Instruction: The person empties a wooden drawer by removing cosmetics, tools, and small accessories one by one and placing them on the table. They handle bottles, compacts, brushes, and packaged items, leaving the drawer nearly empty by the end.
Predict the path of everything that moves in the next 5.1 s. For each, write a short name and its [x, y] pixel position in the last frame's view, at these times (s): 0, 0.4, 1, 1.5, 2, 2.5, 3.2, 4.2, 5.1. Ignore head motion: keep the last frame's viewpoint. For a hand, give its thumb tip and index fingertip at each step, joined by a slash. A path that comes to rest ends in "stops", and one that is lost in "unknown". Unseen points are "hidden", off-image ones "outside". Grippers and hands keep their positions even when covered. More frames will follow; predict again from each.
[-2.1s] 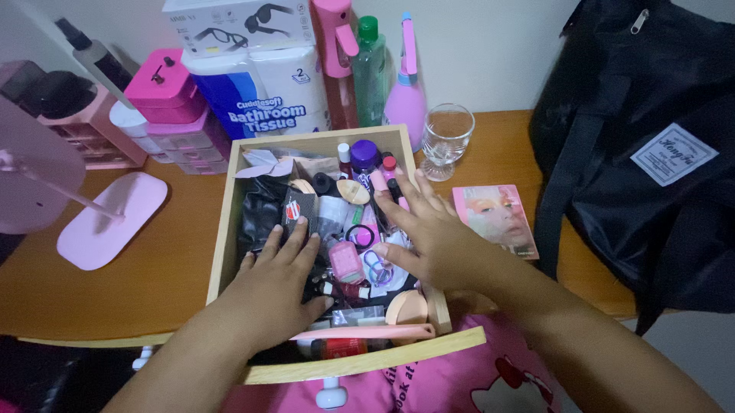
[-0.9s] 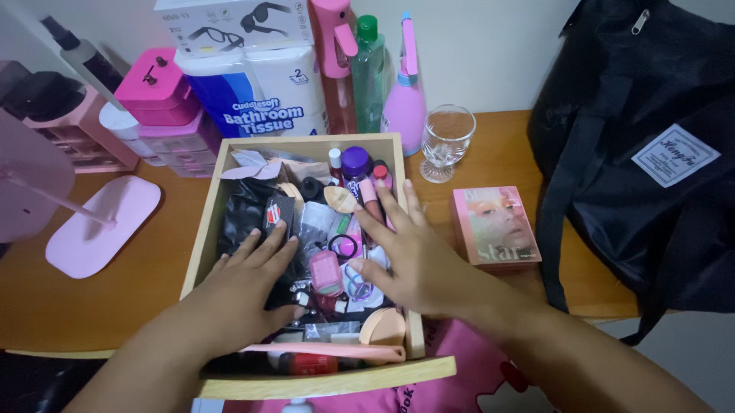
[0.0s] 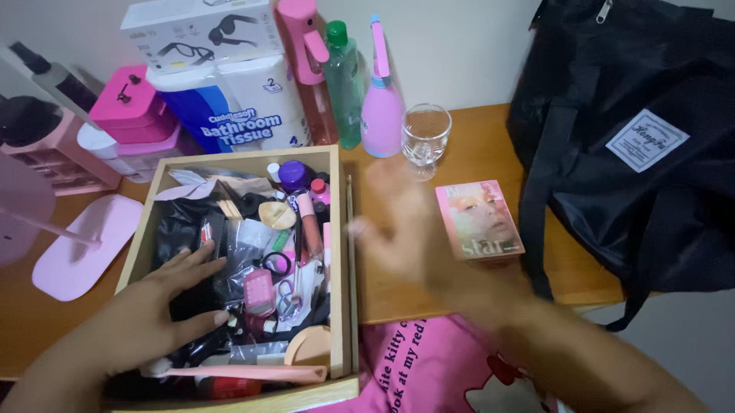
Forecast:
wooden drawer: [239, 273] [228, 275] [228, 275] [228, 275] [228, 275] [222, 296] [244, 286] [259, 278] [259, 278]
clear stemmed glass: [425, 138] [422, 135] [437, 99] [411, 105] stops
purple pill bottle: [294, 179] [294, 179] [294, 179] [269, 185] [372, 148] [440, 167] [418, 172] [347, 178] [347, 178]
small pink bottle with red cap: [319, 192] [319, 192] [319, 192] [319, 192] [319, 192] [319, 192] [319, 192] hidden [304, 164]
left hand: [220, 322]/[225, 263] [220, 324]/[224, 265] [221, 327]/[224, 265] [223, 325]/[226, 264] [255, 371]/[276, 315] [357, 404]/[326, 378] [398, 392]/[368, 373] [264, 190]/[253, 177] [263, 207]/[264, 193]
right hand: [358, 227]/[373, 171] [407, 151]/[445, 74] [416, 112]/[479, 49] [291, 188]/[272, 180] [393, 147]/[381, 101] [443, 161]/[440, 122] [429, 161]/[425, 131] [322, 195]/[310, 187] [330, 153]/[326, 140]

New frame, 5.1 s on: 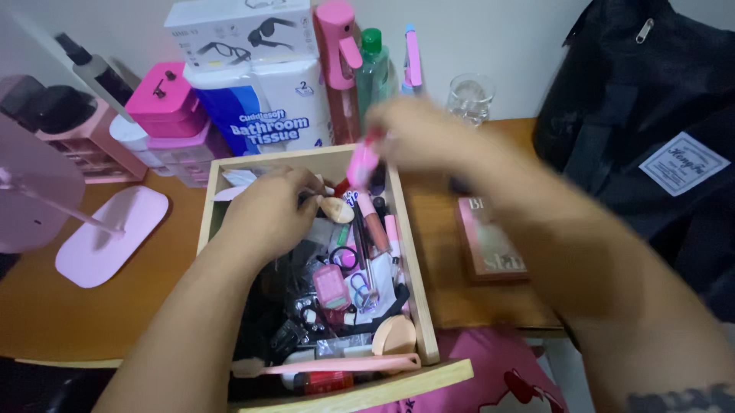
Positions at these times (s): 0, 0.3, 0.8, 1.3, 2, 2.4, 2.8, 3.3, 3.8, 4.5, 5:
small pink bottle with red cap: [364, 161] [448, 130] [433, 167] [439, 163] stops
lip gloss tube with pale pink cap: [373, 223] [373, 223] [373, 223] [379, 241] [450, 178] [451, 184] [456, 180] stops
dark nail polish bottle: hidden hidden hidden hidden hidden hidden hidden [418, 149] [432, 191] stops
thin dark makeup brush: [362, 237] [362, 237] [362, 237] [362, 237] [362, 237] [362, 237] [362, 237] [362, 237] [362, 237] [399, 177] [423, 136]
left hand: [316, 201]/[315, 188] [319, 202]/[316, 184] [324, 208]/[324, 189] [313, 200]/[314, 184] [312, 198]/[310, 184] stops
right hand: [381, 150]/[376, 137] [461, 110]/[461, 95] [429, 152]/[426, 129] [373, 216]/[370, 210] [448, 169]/[447, 154] [431, 173]/[425, 147] [386, 199]/[379, 184] [439, 128]/[446, 115] [442, 177]/[440, 156] [359, 253]/[359, 248] [450, 158]/[443, 143]

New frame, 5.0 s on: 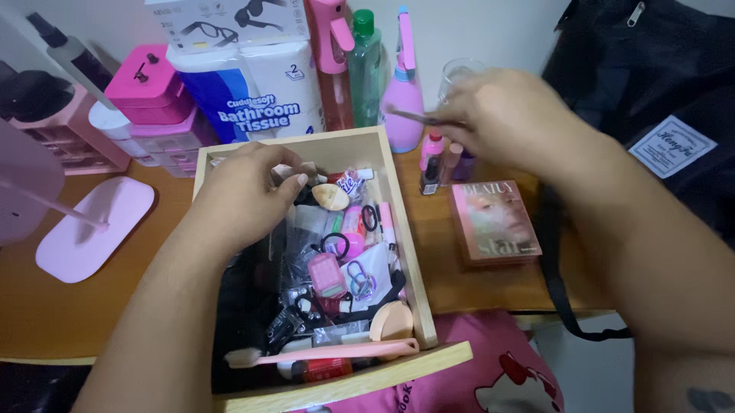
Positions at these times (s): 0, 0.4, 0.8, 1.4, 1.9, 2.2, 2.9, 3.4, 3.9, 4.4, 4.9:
thin dark makeup brush: [419, 117] [447, 177] [455, 178] [469, 178] [481, 178] stops
clear Jackie packet with pink bottle: [348, 224] [348, 224] [348, 224] [344, 217] [423, 82] [531, 86] [523, 116] [512, 142] stops
beige makeup tube with black cap: hidden hidden hidden hidden hidden hidden hidden hidden hidden [369, 245] [381, 260]
round beige powder puff: [331, 196] [331, 196] [331, 196] [331, 196] [331, 196] [331, 196] [331, 196] [331, 196] [331, 196] [347, 228] [350, 228]
left hand: [302, 182]/[298, 168] [303, 185]/[301, 170] [302, 185]/[300, 169] [300, 184]/[295, 169] [298, 183]/[298, 165] [303, 187]/[302, 170] [306, 190]/[303, 174] [307, 194]/[303, 177] [330, 254]/[345, 204] [337, 246]/[348, 220] [335, 245]/[345, 224]
right hand: [445, 142]/[438, 127] [481, 180]/[478, 177] [419, 192]/[424, 181] [359, 171]/[360, 165] [453, 28]/[458, 18] [532, 57]/[539, 54] [534, 84]/[533, 83] [505, 103]/[525, 73] [383, 233]/[371, 227] [396, 242]/[392, 226] [377, 238]/[368, 221]

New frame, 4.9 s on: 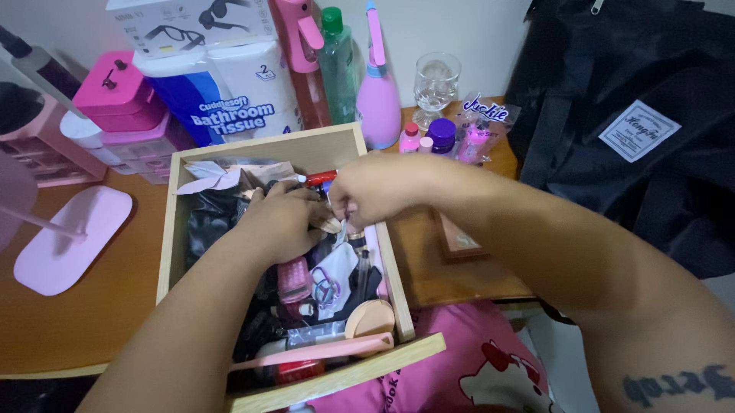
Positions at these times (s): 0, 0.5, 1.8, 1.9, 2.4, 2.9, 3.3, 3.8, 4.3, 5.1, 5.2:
beige makeup tube with black cap: [362, 255] [383, 132] [500, 174] stops
round beige powder puff: [330, 225] [327, 222] [396, 158] [431, 159] [467, 171] [467, 171] [467, 171] hidden hidden hidden hidden
black hair tie: hidden hidden [421, 155] [444, 162] [478, 190] [478, 190] [478, 190] [478, 190] hidden hidden hidden
clear plastic bag with black card: [275, 239] [275, 239] [275, 239] [270, 234] [220, 212] [19, 213] [136, 237] [141, 245] stops
white card with purple hair ties: [332, 281] [332, 281] [332, 281] [332, 281] [332, 281] [332, 281] [331, 289] [443, 142] [461, 181] stops
black hair tie: hidden hidden hidden hidden hidden hidden hidden [335, 290] [372, 245] [420, 186] [460, 177]
left hand: [316, 242]/[326, 220] [319, 232]/[329, 216] [294, 194]/[270, 188] [281, 226]/[249, 213] [182, 184]/[170, 178] [44, 217]/[34, 215] [143, 244]/[122, 240] [269, 236]/[267, 218] [328, 288]/[346, 259] [342, 230]/[349, 204] [318, 248]/[320, 222]
right hand: [357, 233]/[347, 216] [431, 77]/[422, 67] [421, 154]/[419, 140] [446, 159]/[450, 144] [508, 219]/[512, 209] [485, 216]/[486, 202] [351, 292]/[356, 266] [469, 133]/[465, 134] [480, 166]/[484, 156] [425, 191]/[421, 177] [463, 176]/[460, 163]

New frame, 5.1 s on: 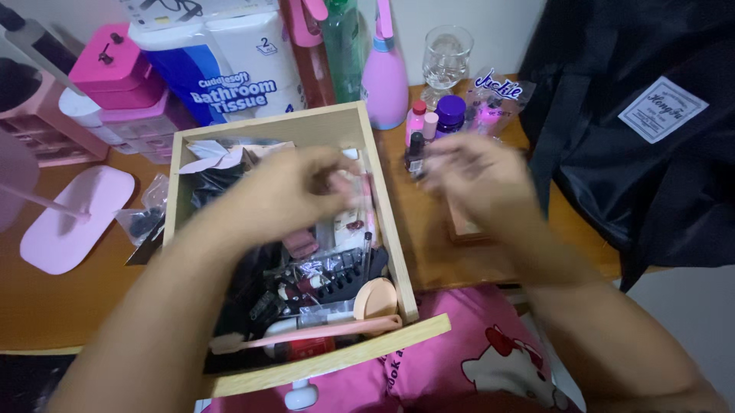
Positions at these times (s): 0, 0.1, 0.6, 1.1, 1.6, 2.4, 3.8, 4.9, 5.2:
black hair tie: [427, 164] [469, 156] [486, 173] [494, 168] stops
squat black bottle with white label: [299, 189] [300, 188] [303, 184] [291, 169] [394, 134] [419, 180] stops
clear spray bottle with black nozzle: [325, 214] [325, 214] [325, 214] [325, 214] [325, 214] [325, 214] [294, 158] [396, 116] [395, 116]
left hand: [345, 207]/[353, 180] [320, 226]/[323, 199] [302, 230]/[322, 198] [297, 208]/[312, 175] [386, 184]/[416, 166] [380, 123]/[375, 118] [300, 157]/[267, 141] [401, 127]/[386, 72] [306, 205]/[281, 200]
right hand: [432, 169]/[428, 155] [472, 155]/[469, 141] [494, 145]/[499, 136] [559, 141]/[560, 133] [413, 101]/[397, 86] [420, 169]/[422, 158] [469, 137]/[471, 127] [475, 137]/[476, 129] [476, 137]/[477, 130]

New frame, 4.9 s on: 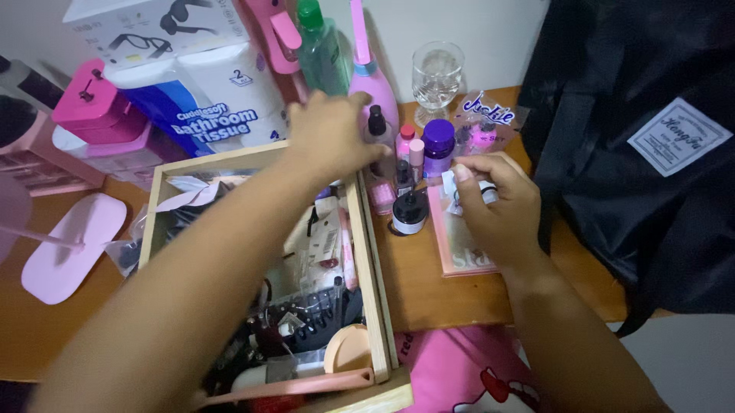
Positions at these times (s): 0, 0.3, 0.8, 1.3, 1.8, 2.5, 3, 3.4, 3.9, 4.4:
frosted spray bottle with black nozzle: hidden hidden [271, 272] [243, 174] [533, 90] [531, 118] [531, 117] [535, 118] [535, 121] [530, 124]
black leather pouch: [184, 224] [184, 224] [184, 224] [184, 224] [184, 224] [197, 261] [199, 252] [194, 260] [199, 279] [199, 279]
left hand: [384, 157]/[366, 99] [287, 242]/[264, 235] [281, 267]/[250, 244] [251, 182]/[210, 105] [371, 151]/[354, 100] [264, 275]/[257, 253] [268, 267]/[253, 239] [277, 260]/[262, 237] [58, 200]/[51, 171] [143, 240]/[141, 234]
right hand: [459, 170]/[461, 161] [461, 171]/[462, 162] [518, 136]/[515, 133] [478, 157]/[477, 137] [495, 119]/[542, 69] [507, 124]/[548, 105] [504, 126]/[547, 105] [507, 126]/[544, 107] [508, 126]/[544, 107] [503, 129]/[535, 107]

